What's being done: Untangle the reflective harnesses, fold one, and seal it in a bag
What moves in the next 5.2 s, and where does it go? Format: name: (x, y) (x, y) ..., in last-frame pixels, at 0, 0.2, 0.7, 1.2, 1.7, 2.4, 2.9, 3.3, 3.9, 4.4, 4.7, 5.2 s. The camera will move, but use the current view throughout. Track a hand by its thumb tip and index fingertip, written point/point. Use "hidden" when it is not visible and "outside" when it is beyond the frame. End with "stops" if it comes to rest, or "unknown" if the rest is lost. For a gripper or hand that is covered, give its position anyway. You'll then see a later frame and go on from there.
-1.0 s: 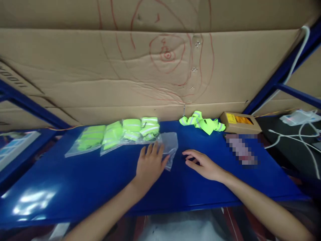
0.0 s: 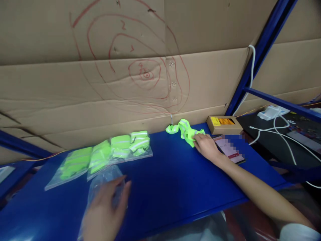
empty clear plastic zip bag: (104, 189) (104, 199) stops
neon reflective harness with black buckle: (187, 133) (178, 144) (175, 162) (172, 161) (174, 167) (177, 173) (178, 179) (175, 167) (185, 185) (180, 177) (178, 175) (179, 174)
left hand: (126, 191)/(125, 179) (168, 169)/(168, 162) (169, 168)/(168, 159) (156, 163)/(152, 157) (158, 162)/(161, 170) (175, 178)/(173, 167) (164, 183)/(169, 169) (145, 165)/(143, 155) (186, 192)/(178, 178) (177, 176)/(173, 160) (165, 163)/(164, 160) (173, 173)/(169, 159)
right hand: (195, 141)/(193, 142) (184, 160)/(179, 160) (184, 171)/(178, 153) (183, 167)/(182, 159) (192, 143)/(189, 152) (188, 181)/(175, 182) (181, 177)/(176, 156) (188, 155)/(190, 144) (192, 161)/(180, 161) (180, 181)/(173, 161) (181, 177)/(174, 163) (185, 173)/(177, 173)

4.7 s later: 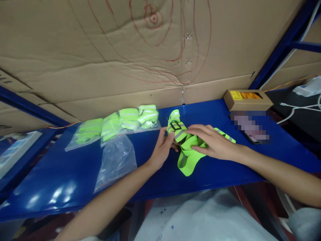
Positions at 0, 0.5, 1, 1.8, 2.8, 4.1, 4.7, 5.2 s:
neon reflective harness with black buckle: (190, 145) (191, 144) (195, 146) (193, 146) (195, 144) (194, 146) (195, 152) (196, 152)
left hand: (175, 131)/(173, 131) (183, 144)/(179, 129) (182, 147)/(181, 137) (173, 139)/(176, 136) (182, 140)/(181, 139) (170, 138)/(169, 129) (187, 154)/(190, 144) (189, 154)/(189, 146)
right hand: (192, 148)/(185, 134) (197, 145)/(187, 145) (196, 151)/(196, 159) (193, 142)/(197, 141) (204, 130)/(195, 126) (194, 143)/(191, 128) (192, 158)/(186, 137) (192, 157)/(185, 139)

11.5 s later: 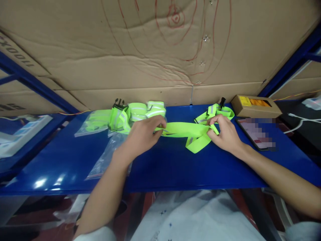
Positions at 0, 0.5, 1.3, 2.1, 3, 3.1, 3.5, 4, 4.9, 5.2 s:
neon reflective harness with black buckle: (180, 130) (180, 135) (185, 138) (185, 138) (175, 134) (175, 134) (178, 134) (181, 137) (174, 133) (177, 139)
left hand: (158, 130)/(162, 129) (149, 125)/(160, 108) (174, 149)/(175, 136) (164, 127)/(171, 125) (136, 119)/(140, 115) (147, 122)/(151, 112) (181, 132)/(177, 125) (180, 135)/(183, 134) (162, 132)/(166, 120) (171, 141)/(174, 130)
right hand: (209, 131)/(210, 126) (208, 139)/(202, 135) (210, 127)/(205, 122) (205, 140)/(202, 131) (208, 132)/(204, 125) (207, 134)/(201, 125) (202, 134)/(199, 126) (208, 130)/(201, 124) (222, 125)/(212, 118) (214, 126)/(207, 120)

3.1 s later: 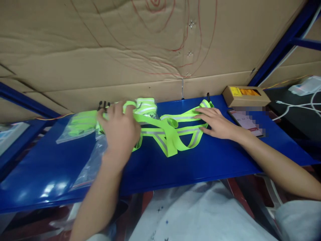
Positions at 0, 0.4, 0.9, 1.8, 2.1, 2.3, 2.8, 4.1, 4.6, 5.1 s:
neon reflective harness with black buckle: (167, 131) (171, 130) (174, 133) (165, 130) (169, 136) (171, 138) (174, 145) (176, 139) (181, 139) (177, 140)
left hand: (134, 121)/(138, 110) (173, 128)/(168, 121) (173, 131)/(175, 130) (150, 131)/(153, 118) (160, 139)/(163, 127) (168, 143)/(168, 129) (169, 152)/(167, 134) (178, 143)/(178, 133) (184, 143)/(192, 146) (173, 139)/(171, 140)
right hand: (200, 128)/(193, 119) (195, 128)/(192, 120) (201, 124)/(194, 118) (214, 118)/(204, 111) (206, 119)/(199, 113) (198, 124)/(192, 114) (185, 141)/(181, 138) (209, 123)/(201, 118) (209, 112)/(200, 98) unknown

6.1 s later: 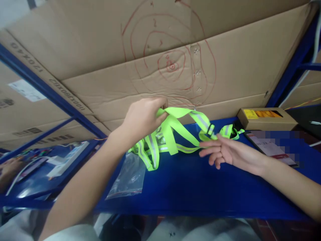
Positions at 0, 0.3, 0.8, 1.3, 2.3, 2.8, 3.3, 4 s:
neon reflective harness with black buckle: (172, 133) (175, 121) (177, 107) (180, 114) (173, 118) (178, 137) (190, 158) (179, 156)
left hand: (164, 115)/(164, 114) (171, 97)/(175, 100) (153, 70)/(164, 66) (143, 82)/(146, 73) (160, 100)/(161, 97) (179, 67)/(183, 70) (198, 79)/(192, 83) (177, 120)/(183, 104)
right hand: (217, 135)/(202, 146) (210, 110)/(207, 101) (183, 110)/(179, 102) (195, 95)/(195, 89) (209, 110)/(207, 108) (183, 96)/(176, 86) (181, 87)/(190, 95) (227, 126)/(206, 110)

